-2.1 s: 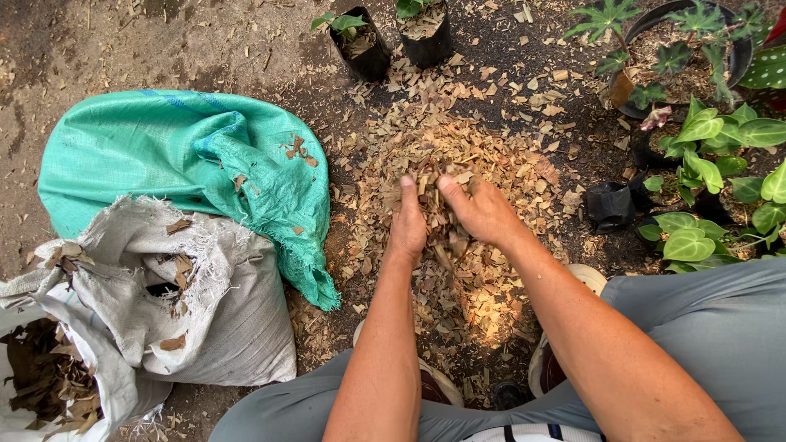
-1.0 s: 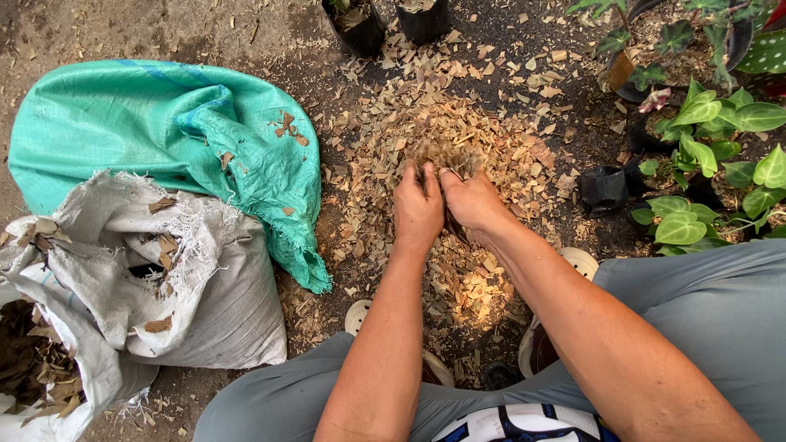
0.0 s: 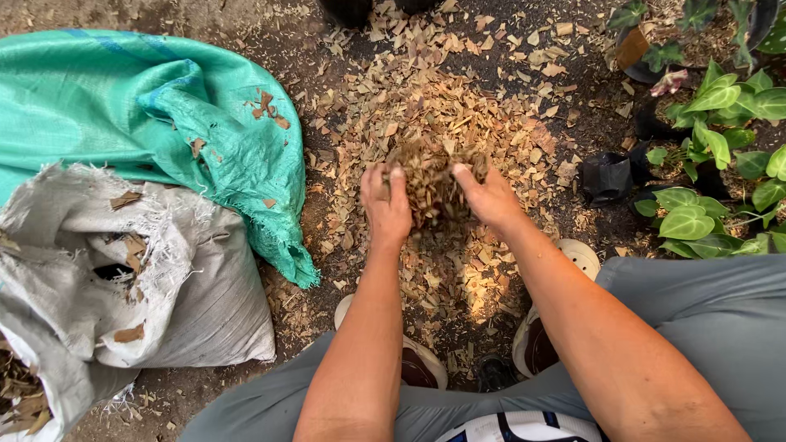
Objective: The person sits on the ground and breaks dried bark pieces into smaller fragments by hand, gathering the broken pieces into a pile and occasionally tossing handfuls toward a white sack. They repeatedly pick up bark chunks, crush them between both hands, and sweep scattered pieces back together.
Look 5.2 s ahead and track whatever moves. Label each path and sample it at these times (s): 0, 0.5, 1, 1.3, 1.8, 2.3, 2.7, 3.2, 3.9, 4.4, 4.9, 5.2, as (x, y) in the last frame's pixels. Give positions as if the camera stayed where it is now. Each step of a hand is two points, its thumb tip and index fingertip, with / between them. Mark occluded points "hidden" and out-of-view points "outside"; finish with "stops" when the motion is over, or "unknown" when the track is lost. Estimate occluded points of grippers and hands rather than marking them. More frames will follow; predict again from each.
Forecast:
dried brown bark and leaf pieces: (430, 184) (436, 191) (425, 188) (426, 163) (436, 166) (425, 170) (437, 171) (429, 164) (435, 163) (438, 171) (419, 169) (425, 167)
left hand: (394, 170)/(381, 166) (427, 197)/(408, 204) (411, 185)/(387, 204) (430, 179)/(419, 191) (435, 181)/(438, 174) (415, 171)/(414, 190) (417, 154)/(429, 184) (422, 148)/(416, 179) (377, 179)/(347, 179) (409, 183)/(387, 192) (414, 173)/(407, 180) (415, 170)/(415, 170)
right hand: (454, 166)/(485, 156) (447, 227)/(442, 210) (457, 172)/(450, 173) (434, 158)/(451, 144) (468, 147)/(447, 166) (433, 158)/(437, 168) (468, 157)/(482, 173) (438, 168)/(442, 179) (509, 142)/(535, 118) (456, 190)/(469, 181) (442, 165)/(426, 166) (459, 143)/(456, 135)

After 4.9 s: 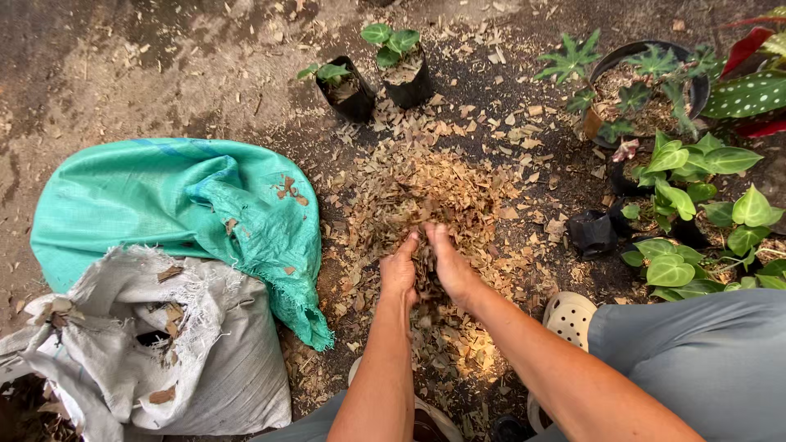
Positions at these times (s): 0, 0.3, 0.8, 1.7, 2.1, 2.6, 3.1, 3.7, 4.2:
dried brown bark and leaf pieces: (421, 233) (425, 232) (421, 215) (429, 225) (432, 218) (424, 211) (426, 220) (434, 211) (423, 217)
left hand: (417, 237)/(412, 243) (417, 235)/(418, 235) (426, 223)/(430, 229) (424, 236)/(422, 239) (434, 231)/(436, 240) (412, 214)/(406, 221) (422, 217)/(410, 234) (408, 206)/(431, 236) (396, 210)/(409, 232)
right hand: (439, 229)/(427, 231) (451, 211)/(450, 203) (438, 210)/(436, 210) (426, 213)/(435, 205) (458, 196)/(446, 219) (427, 216)/(442, 239) (443, 224)/(439, 240) (435, 212)/(433, 230) (423, 230)/(425, 229)

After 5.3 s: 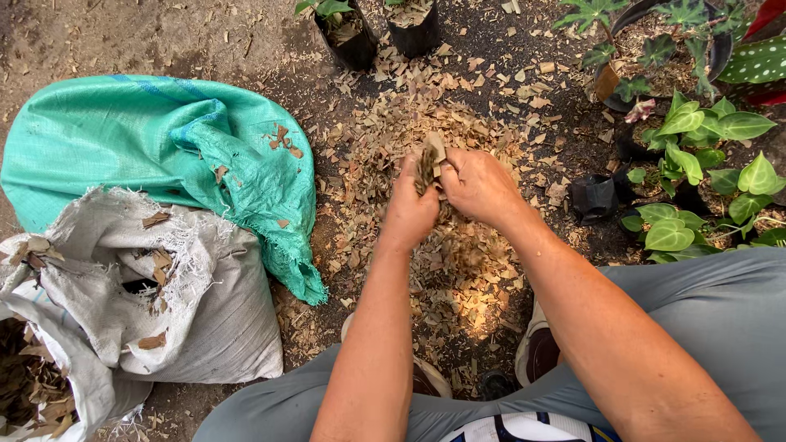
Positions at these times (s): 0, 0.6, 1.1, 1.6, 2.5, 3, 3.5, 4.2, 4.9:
dried brown bark and leaf pieces: (430, 168) (443, 197) (439, 185) (434, 195) (423, 179) (428, 181) (427, 198) stops
left hand: (430, 187)/(431, 159) (421, 249)/(400, 252) (384, 200)/(372, 203) (426, 219)/(404, 235) (415, 186)/(396, 199) (430, 182)/(438, 192) (437, 207)/(437, 214) (412, 172)/(417, 194) (410, 173)/(423, 198)
right hand: (448, 161)/(452, 178) (463, 250)/(498, 232) (507, 170)/(516, 161) (447, 220)/(447, 222) (439, 173)/(444, 166) (447, 170)/(444, 189) (425, 185)/(435, 183) (427, 179)/(434, 200) (422, 186)/(439, 189)

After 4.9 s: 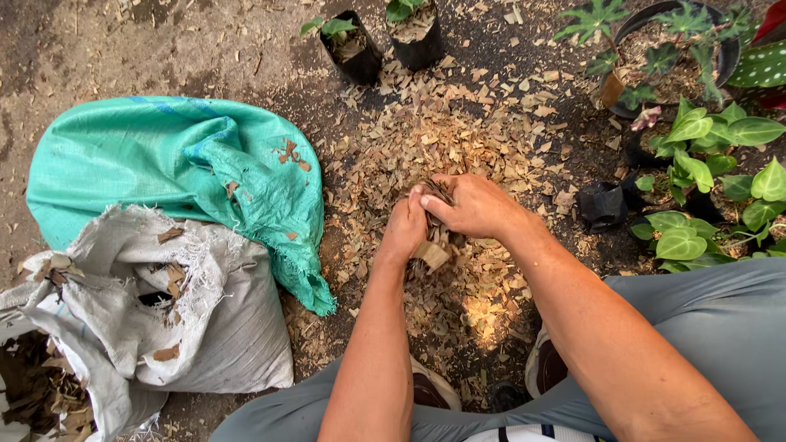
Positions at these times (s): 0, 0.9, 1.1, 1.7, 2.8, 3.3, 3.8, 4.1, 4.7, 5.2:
dried brown bark and leaf pieces: (432, 206) (429, 191) (429, 179) (425, 182) (439, 201) (441, 202) (449, 213) (433, 213) (409, 194) (423, 187)
left hand: (415, 184)/(430, 208) (417, 183)/(406, 192) (420, 179)/(419, 182) (410, 179)/(423, 198) (389, 227)/(386, 229) (418, 217)/(400, 220) (410, 237)/(401, 239) (419, 238)/(420, 234) (420, 207)/(419, 215) (420, 195)/(391, 217)
right hand: (427, 197)/(444, 200) (438, 194)/(444, 198) (444, 188)/(434, 196) (422, 204)/(429, 207) (491, 213)/(498, 208) (463, 218)/(468, 216) (490, 223)/(514, 217) (444, 234)/(459, 223) (466, 167)/(435, 173) (440, 184)/(445, 176)

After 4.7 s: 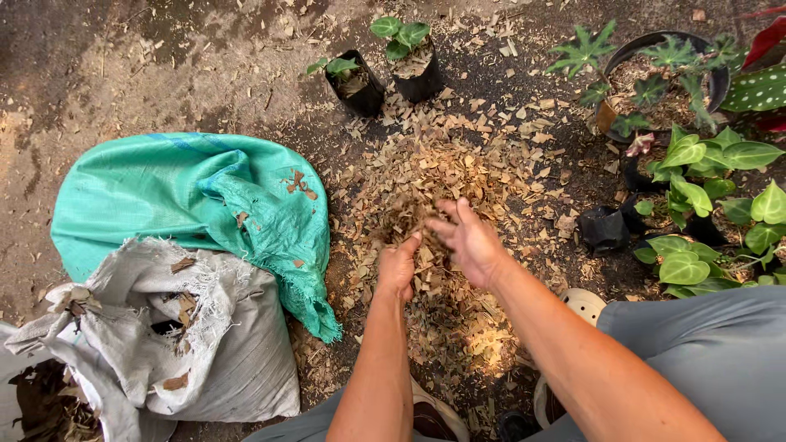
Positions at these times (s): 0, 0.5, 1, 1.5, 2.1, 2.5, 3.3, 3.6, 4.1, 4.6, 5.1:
dried brown bark and leaf pieces: (411, 221) (425, 214) (424, 213) (425, 226) (429, 217) (420, 211) (427, 215) (430, 219) (424, 209) (431, 225) (432, 222)
left hand: (422, 234)/(422, 240) (422, 223)/(395, 243) (427, 222)/(430, 217) (424, 236)/(426, 235) (421, 207)/(402, 209) (415, 208)/(412, 213) (422, 210)/(424, 214) (425, 208)/(422, 209) (412, 204)/(423, 221) (421, 212)/(418, 220) (434, 217)/(434, 224)
right hand: (465, 196)/(436, 201) (440, 212)/(446, 203) (444, 203)/(452, 223) (435, 211)/(437, 196) (457, 196)/(457, 224) (433, 208)/(434, 232) (436, 209)/(440, 225) (449, 205)/(452, 221) (430, 207)/(443, 221) (450, 199)/(443, 208) (445, 196)/(441, 214)

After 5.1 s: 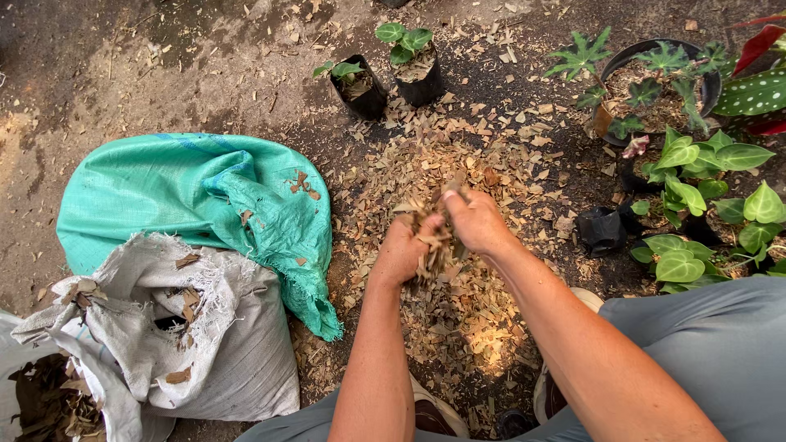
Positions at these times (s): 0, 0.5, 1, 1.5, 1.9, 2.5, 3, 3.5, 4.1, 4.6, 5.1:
dried brown bark and leaf pieces: (434, 221) (428, 229) (429, 218) (430, 212) (434, 219) (437, 245) (447, 253) (449, 240) (423, 234) (426, 220) (440, 212)
left hand: (436, 216)/(436, 223) (415, 208)/(403, 220) (413, 205)/(422, 213) (422, 203)/(427, 204) (411, 202)/(431, 187) (417, 239)/(396, 238) (434, 273)/(433, 267) (435, 260)/(420, 264) (426, 239)/(409, 258) (432, 219)/(408, 237) (446, 221)/(413, 224)
right hand: (447, 196)/(442, 213) (432, 209)/(443, 199) (458, 200)/(452, 227) (436, 204)/(431, 213) (429, 207)/(425, 217) (453, 237)/(464, 217) (467, 262)/(472, 255) (461, 255)/(467, 248) (455, 215)/(448, 216) (438, 215)/(450, 215) (473, 208)/(465, 223)

